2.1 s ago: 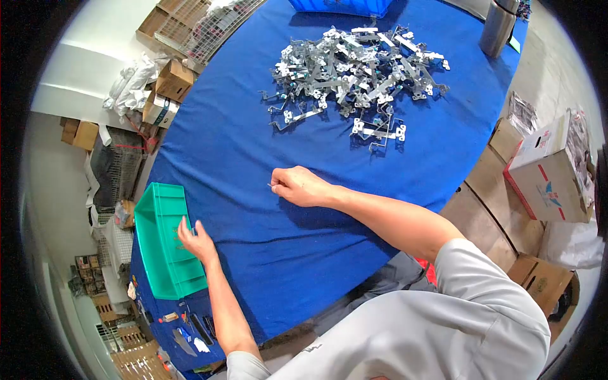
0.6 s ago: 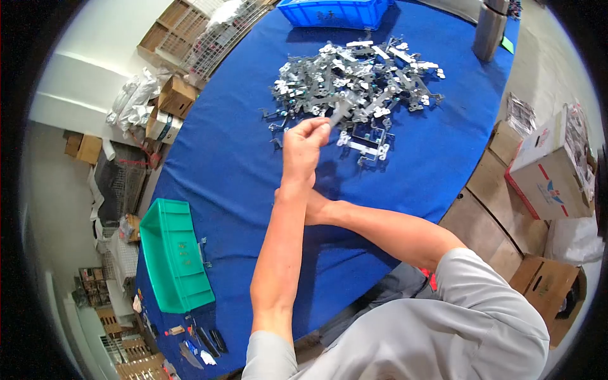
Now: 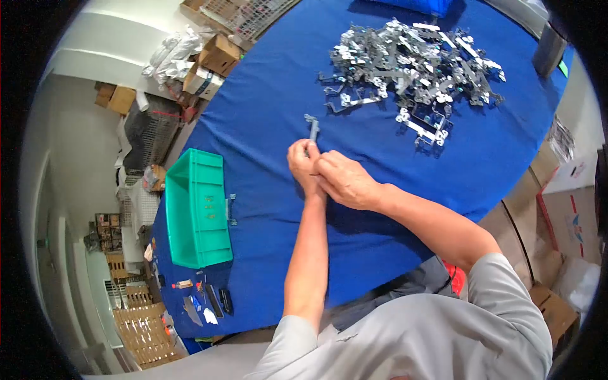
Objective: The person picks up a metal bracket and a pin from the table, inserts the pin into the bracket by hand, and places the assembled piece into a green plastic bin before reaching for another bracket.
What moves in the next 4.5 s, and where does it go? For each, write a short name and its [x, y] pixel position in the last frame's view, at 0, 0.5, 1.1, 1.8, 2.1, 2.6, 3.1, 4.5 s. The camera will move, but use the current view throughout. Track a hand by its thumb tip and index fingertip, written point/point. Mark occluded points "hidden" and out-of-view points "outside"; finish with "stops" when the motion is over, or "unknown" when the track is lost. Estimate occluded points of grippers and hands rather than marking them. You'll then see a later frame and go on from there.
right hand: [321, 181]/[317, 173] [319, 178]/[318, 170] [323, 183]/[318, 164] [323, 180]/[318, 162] [322, 179]/[317, 160] stops

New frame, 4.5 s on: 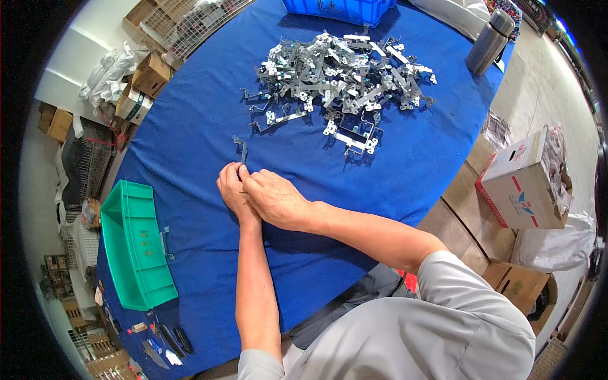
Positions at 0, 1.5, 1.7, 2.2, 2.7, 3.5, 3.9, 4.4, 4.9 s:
bent metal bracket: [243, 158] [241, 200] [240, 202] [230, 199] [237, 196] [242, 200] [234, 193] [237, 194] [239, 198]
small metal pin: hidden [254, 164] [252, 166] [247, 184] [247, 192] [248, 193] [248, 179] [250, 190] [251, 191]
left hand: [243, 168]/[241, 166] [241, 212]/[232, 208] [249, 200]/[231, 190] [226, 203]/[229, 193] [230, 204]/[234, 195] [245, 210]/[236, 199] [230, 203]/[231, 196] [233, 203]/[232, 195] [241, 207]/[233, 197]
right hand: [251, 198]/[245, 180] [257, 169]/[261, 165] [258, 170]/[260, 166] [250, 189]/[254, 191] [250, 195]/[254, 198] [251, 194]/[250, 193] [250, 183]/[253, 187] [254, 194]/[255, 193] [252, 190]/[252, 190]

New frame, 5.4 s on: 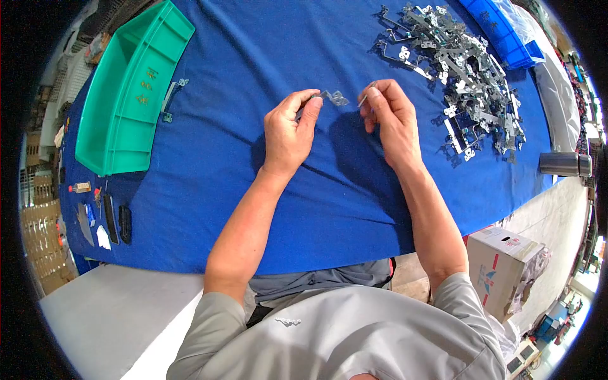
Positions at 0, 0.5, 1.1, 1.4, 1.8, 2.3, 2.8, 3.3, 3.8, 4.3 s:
bent metal bracket: [332, 96] [329, 92] [336, 99] [341, 104] [325, 90] [327, 93] [337, 100] [331, 94] [332, 94] [336, 102]
small metal pin: [363, 100] [345, 101] [347, 98] [354, 93] [345, 98] [346, 102] [348, 97] [360, 89] [348, 102] [342, 103]
left hand: [319, 99]/[319, 92] [314, 95]/[314, 89] [324, 109]/[329, 95] [329, 114]/[336, 100] [311, 95]/[312, 88] [317, 99]/[318, 88] [325, 112]/[331, 97] [320, 104]/[322, 88] [318, 104]/[320, 87] [322, 112]/[330, 97]
right hand: [370, 88]/[363, 95] [349, 104]/[345, 115] [355, 102]/[348, 99] [357, 99]/[353, 101] [349, 105]/[345, 109] [350, 109]/[349, 111] [354, 102]/[349, 102] [361, 96]/[357, 99] [351, 106]/[349, 107] [349, 108]/[342, 105]

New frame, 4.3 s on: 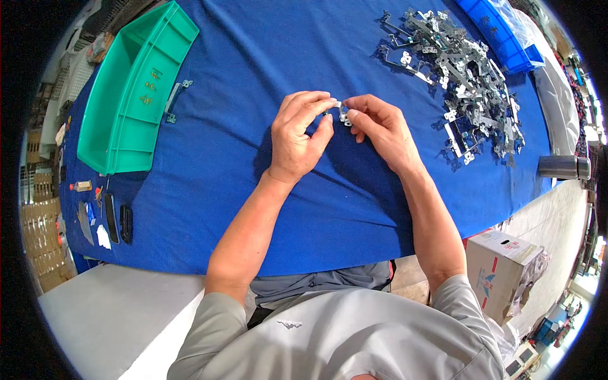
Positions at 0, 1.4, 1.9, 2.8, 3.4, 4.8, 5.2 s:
bent metal bracket: [339, 105] [338, 100] [337, 101] [334, 97] [330, 93] [330, 94] [335, 97]
small metal pin: [345, 107] [351, 103] [371, 96] [355, 104] stops
left hand: [325, 116]/[333, 101] [327, 110]/[330, 95] [326, 107]/[326, 95] [321, 101]/[322, 91] [321, 99]/[318, 92] [315, 98]/[316, 94] [324, 105]/[324, 92]
right hand: [351, 112]/[344, 109] [355, 107]/[351, 108] [372, 92]/[366, 96] [355, 109]/[355, 110] stops

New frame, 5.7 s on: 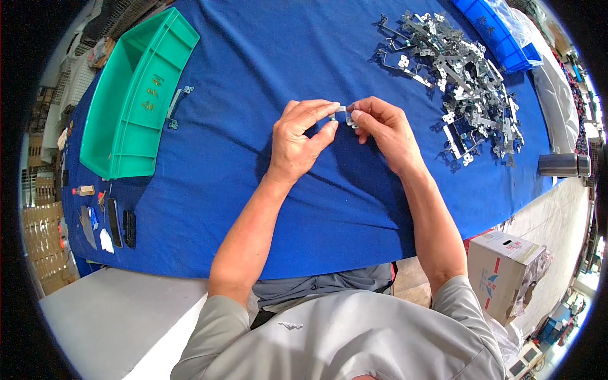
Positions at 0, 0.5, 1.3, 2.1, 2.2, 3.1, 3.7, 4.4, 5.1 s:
bent metal bracket: [342, 109] [332, 104] [335, 105] [331, 103] [331, 103] [330, 101] [334, 104] [339, 108] [331, 102]
small metal pin: [351, 111] [347, 110] [348, 110] [347, 108] [347, 108] [364, 100] [349, 111] stops
left hand: [332, 124]/[337, 106] [320, 108]/[318, 105] [330, 118]/[329, 100] [322, 110]/[320, 101] [323, 110]/[321, 101] [323, 111]/[321, 99] [328, 116]/[327, 101] [334, 122]/[336, 107] [324, 111]/[322, 102]

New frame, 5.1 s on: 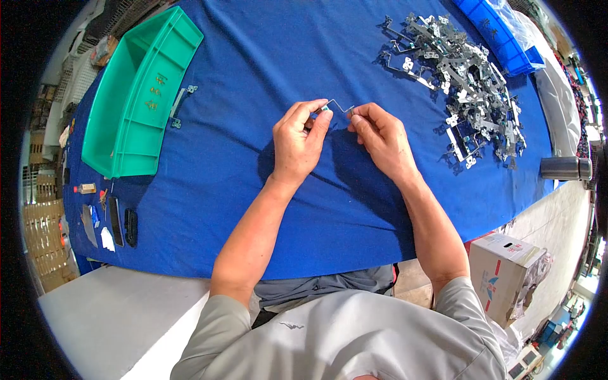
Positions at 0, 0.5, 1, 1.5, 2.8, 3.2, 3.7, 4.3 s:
small metal pin: [352, 112] [353, 111] [352, 109] [355, 113] [352, 113] [367, 100] [352, 112] [354, 112]
left hand: [329, 112]/[326, 103] [336, 121]/[334, 106] [324, 109]/[321, 101] [333, 118]/[333, 104] [334, 119]/[333, 104] [337, 120]/[336, 107] [329, 114]/[326, 104] [339, 123]/[339, 109]
right hand: [353, 117]/[351, 119] [354, 118]/[357, 113] [356, 115]/[351, 118] [356, 119]/[358, 117] [354, 117]/[356, 116] [364, 108]/[365, 105] [354, 117]/[354, 118] [356, 116]/[360, 113]

